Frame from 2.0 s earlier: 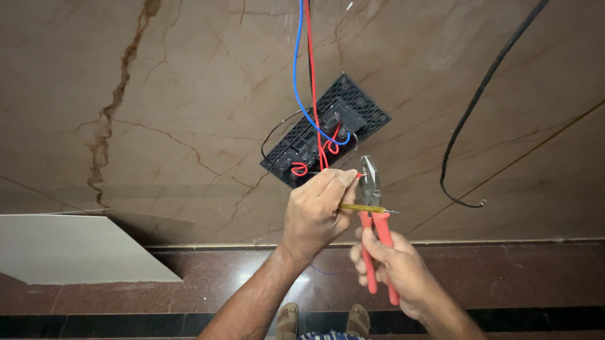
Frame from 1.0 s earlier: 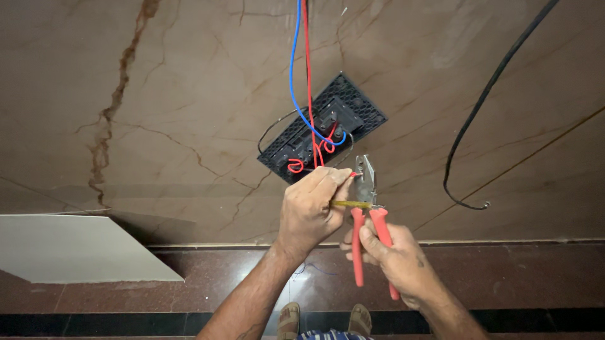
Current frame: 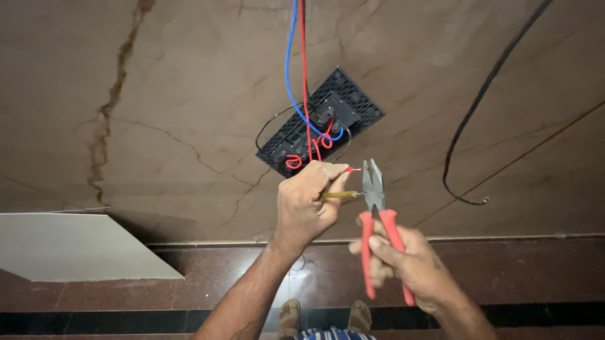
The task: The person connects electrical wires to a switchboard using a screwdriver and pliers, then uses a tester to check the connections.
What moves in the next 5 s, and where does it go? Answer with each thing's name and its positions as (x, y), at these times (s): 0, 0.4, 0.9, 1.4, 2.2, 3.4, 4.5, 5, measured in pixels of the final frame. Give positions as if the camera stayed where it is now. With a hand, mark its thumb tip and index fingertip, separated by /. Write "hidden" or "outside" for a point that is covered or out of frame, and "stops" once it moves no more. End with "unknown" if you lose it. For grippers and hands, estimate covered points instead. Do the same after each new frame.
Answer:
red-handled pliers: (377, 215) (370, 210) (368, 211) (368, 208) stops
right hand: (375, 239)/(359, 227) (363, 230)/(355, 237) (365, 226)/(353, 234) (362, 225)/(356, 242) (362, 223)/(355, 239) (361, 221)/(353, 228) (361, 222)/(354, 223) (358, 224)/(351, 235)

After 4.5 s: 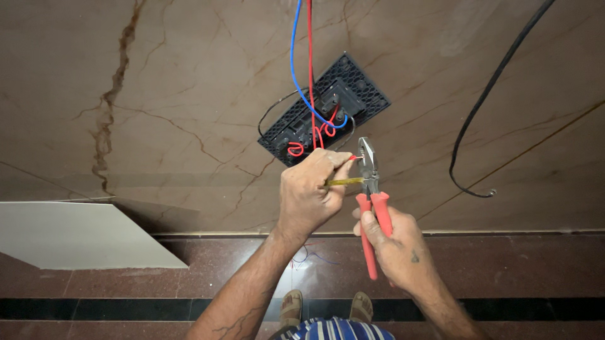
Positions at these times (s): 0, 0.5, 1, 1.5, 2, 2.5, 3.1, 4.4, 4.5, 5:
red-handled pliers: (372, 198) (368, 199) (368, 199) (380, 203) (403, 214) (404, 203) (400, 202) hidden hidden hidden
yellow screwdriver: (334, 182) (333, 183) (333, 182) (330, 182) (323, 177) (319, 176) (317, 177) (261, 188) (259, 190) (287, 210)
joined red wires: (314, 133) (314, 133) (313, 133) (309, 133) (307, 133) (305, 133) (303, 135) (303, 142) stops
left hand: (349, 164)/(347, 157) (349, 163)/(347, 156) (349, 163)/(346, 156) (340, 165)/(342, 156) (315, 179)/(332, 166) (314, 179)/(330, 166) (315, 176)/(328, 166) (289, 162)/(289, 150) (253, 166)/(286, 161) (259, 184)/(304, 179)
right hand: (365, 213)/(357, 214) (362, 214)/(354, 226) (361, 212)/(352, 226) (375, 216)/(361, 221) (420, 243)/(407, 204) (430, 226)/(424, 191) (422, 223)/(421, 193) (392, 296)/(391, 292) (391, 300)/(390, 295) (380, 286)/(379, 275)

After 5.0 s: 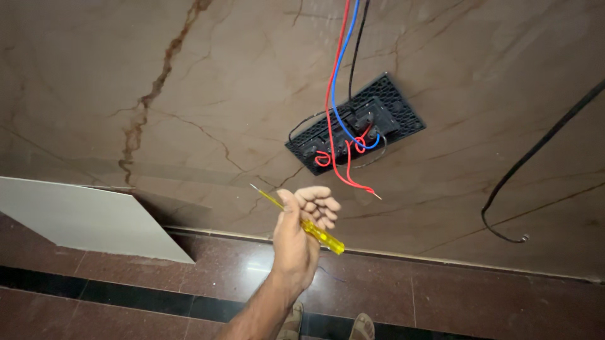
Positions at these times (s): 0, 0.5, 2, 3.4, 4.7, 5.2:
yellow screwdriver: (304, 223) (361, 234) (479, 255) (449, 220) (451, 226) (448, 225)
black switchboard panel: (355, 126) (355, 126) (353, 177) (348, 173) stops
left hand: (280, 193)/(325, 194) (294, 209)/(315, 191) (316, 191)/(373, 176) (312, 183)/(365, 175) stops
right hand: (386, 310)/(385, 298) (361, 245)/(360, 224) (471, 245)/(482, 239) (440, 229)/(439, 202) (433, 228)/(442, 214) (439, 238)/(448, 219)

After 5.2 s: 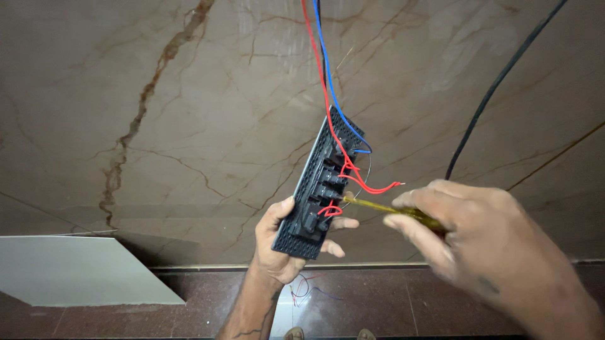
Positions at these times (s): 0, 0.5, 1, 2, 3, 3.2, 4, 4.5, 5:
yellow screwdriver: (406, 213) (435, 240) (430, 202) (404, 219) (398, 223) (424, 222) (376, 217) (361, 163) (313, 186)
black switchboard panel: (320, 185) (327, 185) (336, 185) (335, 196) (335, 198) (334, 199) (314, 192) (273, 184) (263, 174)
joined red wires: (350, 162) (350, 162) (353, 160) (353, 165) (351, 168) (341, 175) (330, 162) (292, 161) (267, 152)
left hand: (287, 196)/(336, 183) (296, 199)/(340, 183) (308, 196)/(354, 188) (301, 198)/(350, 193) (297, 203)/(349, 199) (296, 203)/(349, 194) (201, 226)/(289, 189) (214, 250)/(244, 135) (149, 207)/(239, 116)
right hand: (400, 225)/(406, 208) (410, 230)/(399, 221) (405, 170)/(395, 163) (388, 201)/(367, 179) (392, 200)/(372, 182) (377, 209)/(369, 191) (370, 189)/(351, 167) (342, 173)/(327, 166) (331, 175)/(303, 157)

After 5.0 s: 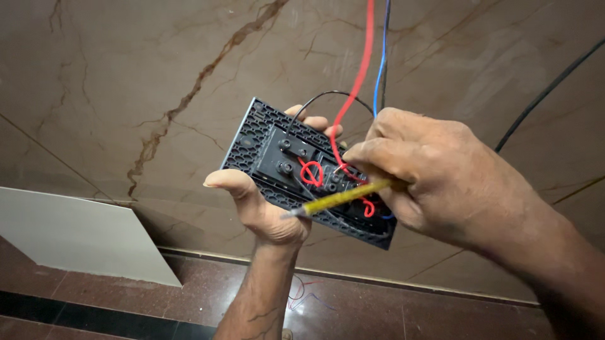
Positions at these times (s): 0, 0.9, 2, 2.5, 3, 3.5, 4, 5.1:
yellow screwdriver: (359, 192) (377, 183) (425, 169) (449, 164) (425, 146) (422, 210) (409, 215) (395, 208)
black switchboard panel: (310, 172) (316, 173) (317, 168) (318, 170) (316, 166) (318, 168) stops
joined red wires: (336, 149) (319, 143) (330, 146) (330, 146) (331, 140) (329, 142) (333, 140) (339, 143)
left hand: (202, 182)/(295, 113) (209, 164)/(303, 104) (232, 161)/(313, 100) (239, 160)/(312, 102) (242, 157)/(313, 102) (248, 154)/(313, 102) (256, 155)/(320, 102) (268, 159)/(322, 103)
right hand: (378, 185)/(356, 162) (369, 157)/(351, 144) (394, 163)/(363, 153) (377, 162)/(366, 152) (366, 153)/(360, 146) (361, 156)/(396, 176) (370, 154)/(402, 178) (360, 156)/(398, 188)

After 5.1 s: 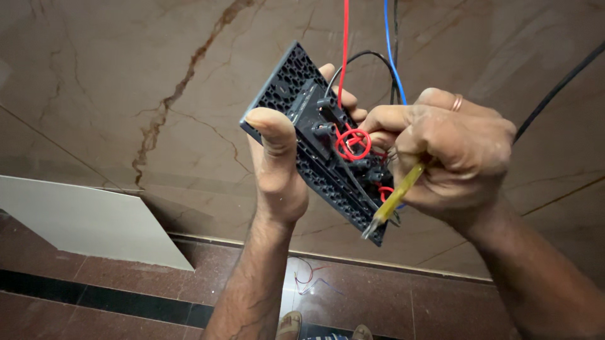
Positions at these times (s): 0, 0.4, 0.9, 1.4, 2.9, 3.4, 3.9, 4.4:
yellow screwdriver: (405, 186) (409, 198) (421, 139) (378, 171) (477, 180) (477, 168) (477, 176) (486, 178)
left hand: (265, 133)/(325, 78) (271, 130)/(330, 77) (230, 114)/(322, 67) (215, 107)/(332, 68) (222, 102)/(329, 68) (217, 97)/(332, 66) (228, 100)/(329, 64) (228, 102)/(328, 62)
right hand: (366, 133)/(407, 165) (378, 133)/(414, 166) (361, 131)/(394, 142) (357, 130)/(390, 148) (474, 192)/(471, 164) (468, 177)/(473, 151) (450, 186)/(455, 163) (498, 190)/(487, 154)

